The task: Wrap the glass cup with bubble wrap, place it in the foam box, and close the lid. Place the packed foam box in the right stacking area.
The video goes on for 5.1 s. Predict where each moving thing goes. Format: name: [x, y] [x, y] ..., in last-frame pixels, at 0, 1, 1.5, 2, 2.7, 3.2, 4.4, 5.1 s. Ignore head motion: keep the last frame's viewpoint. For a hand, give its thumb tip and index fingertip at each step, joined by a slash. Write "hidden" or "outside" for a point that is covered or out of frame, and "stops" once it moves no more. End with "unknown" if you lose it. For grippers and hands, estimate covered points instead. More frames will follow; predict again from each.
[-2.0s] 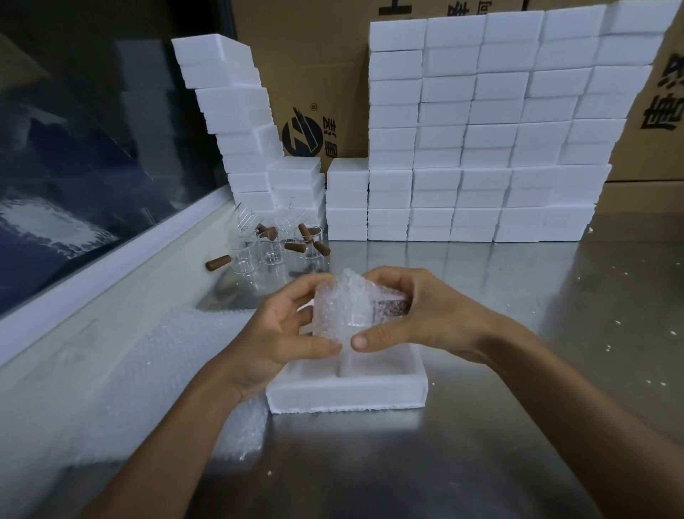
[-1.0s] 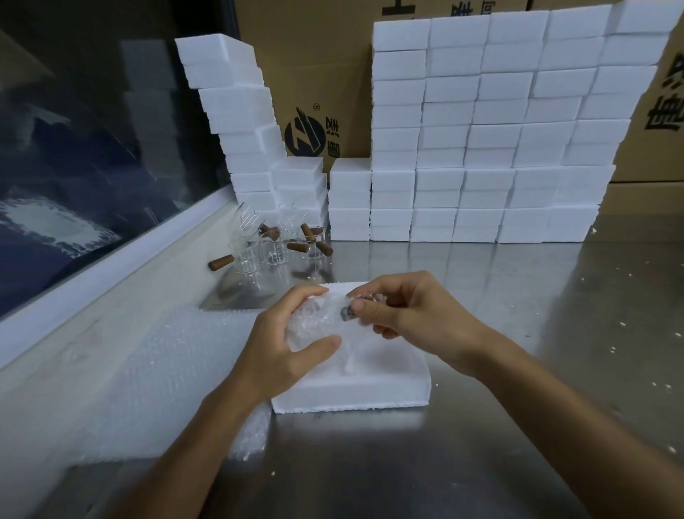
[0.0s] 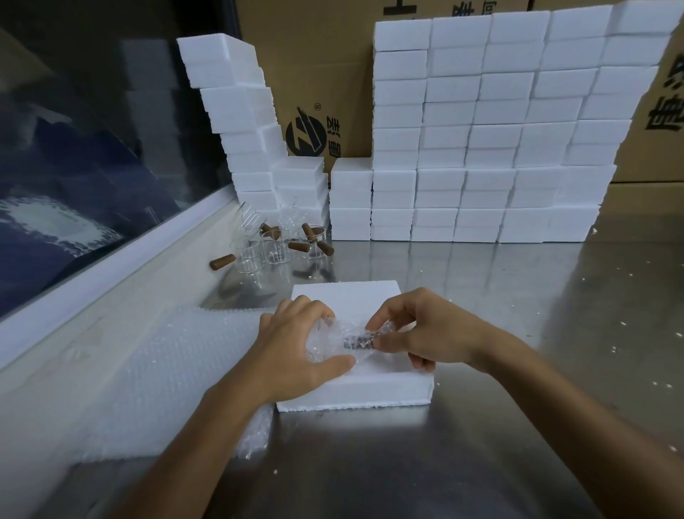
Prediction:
white foam box base: [358, 383] [358, 383] [358, 383] [358, 383] [350, 396] [351, 397] [346, 369] [345, 322]
white foam box lid: [346, 297] [337, 276] [352, 306] [356, 338] [348, 339] [351, 339] [353, 318] [342, 267]
left hand: [353, 356]/[336, 323] [265, 273]/[280, 267] [250, 269]/[282, 270] [305, 306]/[273, 335] [300, 387]/[294, 319] [301, 400]/[313, 304] [306, 338]/[287, 275] [335, 243]/[326, 262]
right hand: [370, 338]/[367, 333] [396, 262]/[402, 250] [406, 244]/[419, 274] [389, 288]/[400, 306] [397, 393]/[374, 302] [406, 390]/[379, 303] [392, 374]/[391, 292] [356, 337]/[365, 264]

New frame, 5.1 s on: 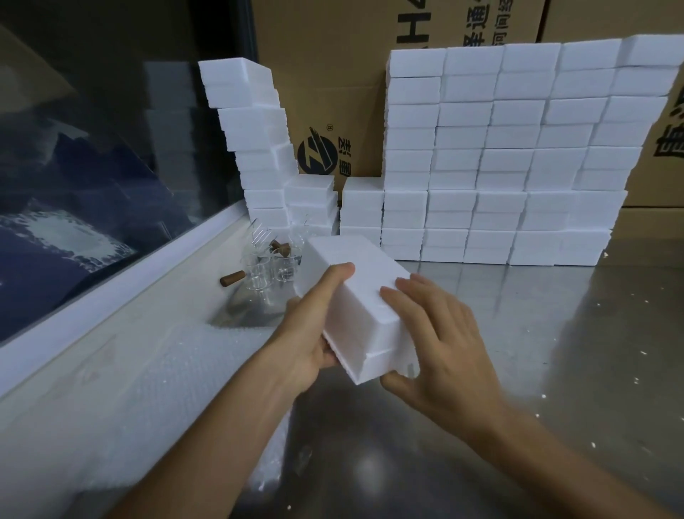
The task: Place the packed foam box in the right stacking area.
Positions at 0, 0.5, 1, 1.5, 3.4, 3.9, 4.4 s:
white foam box base: [363, 348] [341, 200] [354, 184] [357, 181] stops
white foam box lid: [358, 289] [339, 165] [356, 157] stops
left hand: [354, 266]/[341, 284] [355, 356]/[344, 362] [365, 348]/[346, 335] [365, 348]/[344, 339] unknown
right hand: [374, 364]/[385, 289] [356, 227]/[350, 167] [356, 201]/[357, 152] [345, 210]/[346, 184] unknown

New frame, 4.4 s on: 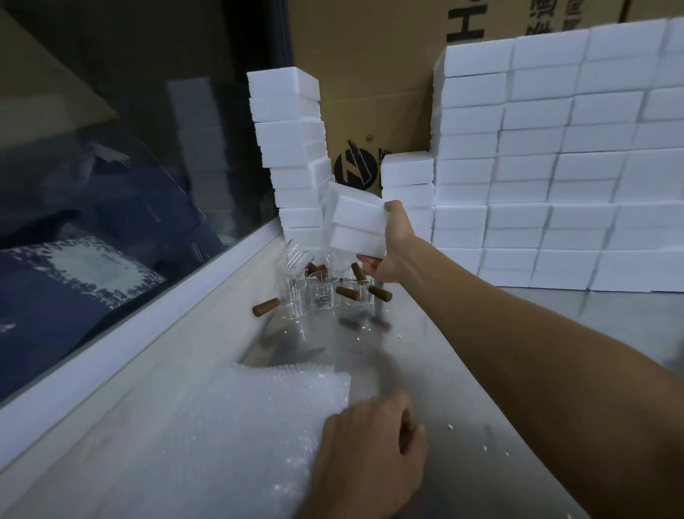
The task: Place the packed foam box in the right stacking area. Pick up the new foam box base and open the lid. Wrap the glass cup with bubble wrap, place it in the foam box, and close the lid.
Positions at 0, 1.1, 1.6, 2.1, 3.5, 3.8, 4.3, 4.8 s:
white foam box lid: hidden [437, 375] [420, 353] [413, 354] [393, 354] stops
glass cup with wooden handle: [344, 262] [344, 262] [344, 262] [344, 262] [344, 262] [345, 253] [342, 252] [363, 250]

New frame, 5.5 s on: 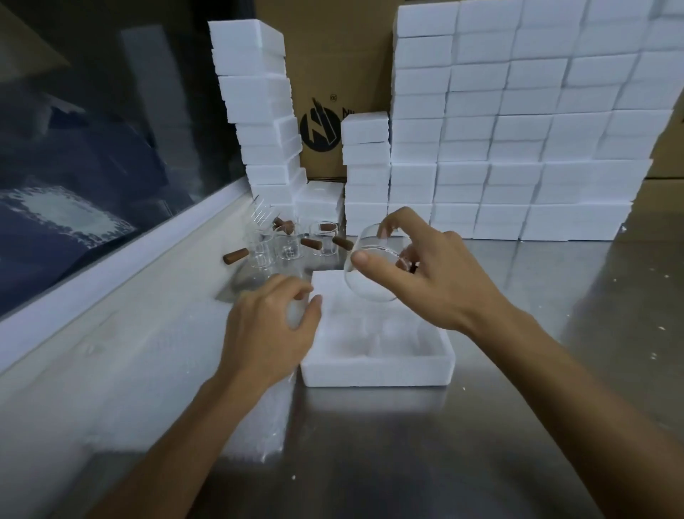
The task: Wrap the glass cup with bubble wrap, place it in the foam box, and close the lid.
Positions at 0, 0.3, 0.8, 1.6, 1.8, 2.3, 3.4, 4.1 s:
glass cup with wooden handle: [376, 263] [377, 261] [385, 255] [389, 250] [387, 253] [380, 263] [380, 247] [340, 212]
bubble wrap sheet: [187, 375] [187, 375] [229, 352] [236, 288] [211, 356] [214, 362] [280, 299] [276, 277]
left hand: [316, 298]/[311, 292] [270, 311]/[243, 319] [234, 302]/[239, 298] [284, 302]/[294, 305] [338, 315]/[307, 325] [294, 294]/[290, 320] [306, 290]/[293, 316] [330, 315]/[304, 268]
right hand: [359, 251]/[381, 237] [359, 292]/[382, 253] [377, 292]/[404, 257] [378, 288]/[401, 248] [376, 290]/[398, 253] [364, 304]/[395, 267] [358, 271]/[409, 263] [372, 200]/[347, 218]

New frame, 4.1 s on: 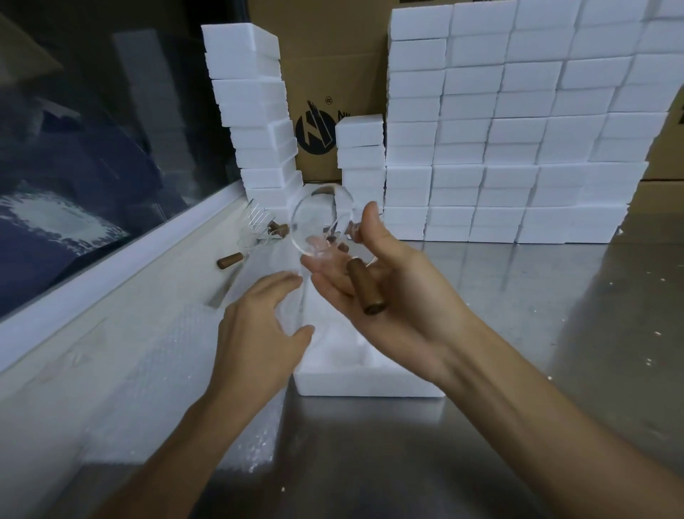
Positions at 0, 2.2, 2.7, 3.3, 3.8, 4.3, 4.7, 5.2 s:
glass cup with wooden handle: [326, 223] [304, 304] [302, 301] [282, 294] [292, 278] [321, 284] [312, 311] [302, 309]
bubble wrap sheet: [267, 284] [362, 316] [365, 315] [328, 281] [321, 236] [348, 245] [324, 245] [307, 246]
left hand: [322, 322]/[296, 275] [311, 297]/[310, 274] [315, 296]/[316, 274] [280, 281]/[289, 265] [281, 272]/[283, 256] [324, 301]/[319, 282] [321, 290]/[329, 270] [307, 272]/[318, 259]

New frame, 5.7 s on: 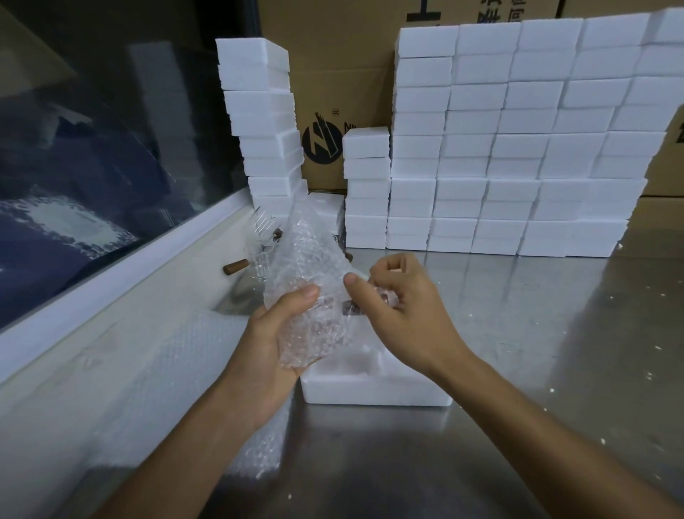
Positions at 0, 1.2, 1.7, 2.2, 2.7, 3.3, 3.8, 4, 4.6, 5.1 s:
glass cup with wooden handle: [313, 324] [353, 330] [352, 316] [346, 318] [321, 315] [310, 316] [308, 316] [300, 308] [326, 311] [332, 304]
bubble wrap sheet: [310, 287] [351, 324] [352, 307] [348, 307] [337, 299] [322, 318] [328, 324] [313, 311] [332, 308] [338, 302]
left hand: [320, 289]/[335, 269] [335, 308]/[345, 304] [367, 324]/[361, 311] [357, 320]/[361, 300] [323, 319]/[324, 286] [336, 306]/[310, 264] [321, 294]/[309, 271] [316, 284]/[305, 267] [310, 267]/[325, 277] [302, 288]/[329, 274]
right hand: [347, 275]/[353, 315] [362, 264]/[371, 294] [369, 252]/[385, 288] [359, 257]/[368, 289] [359, 273]/[347, 264] [337, 277]/[320, 317] [334, 284]/[333, 282] [328, 283]/[315, 289] [327, 334]/[318, 306] [367, 299]/[320, 287]

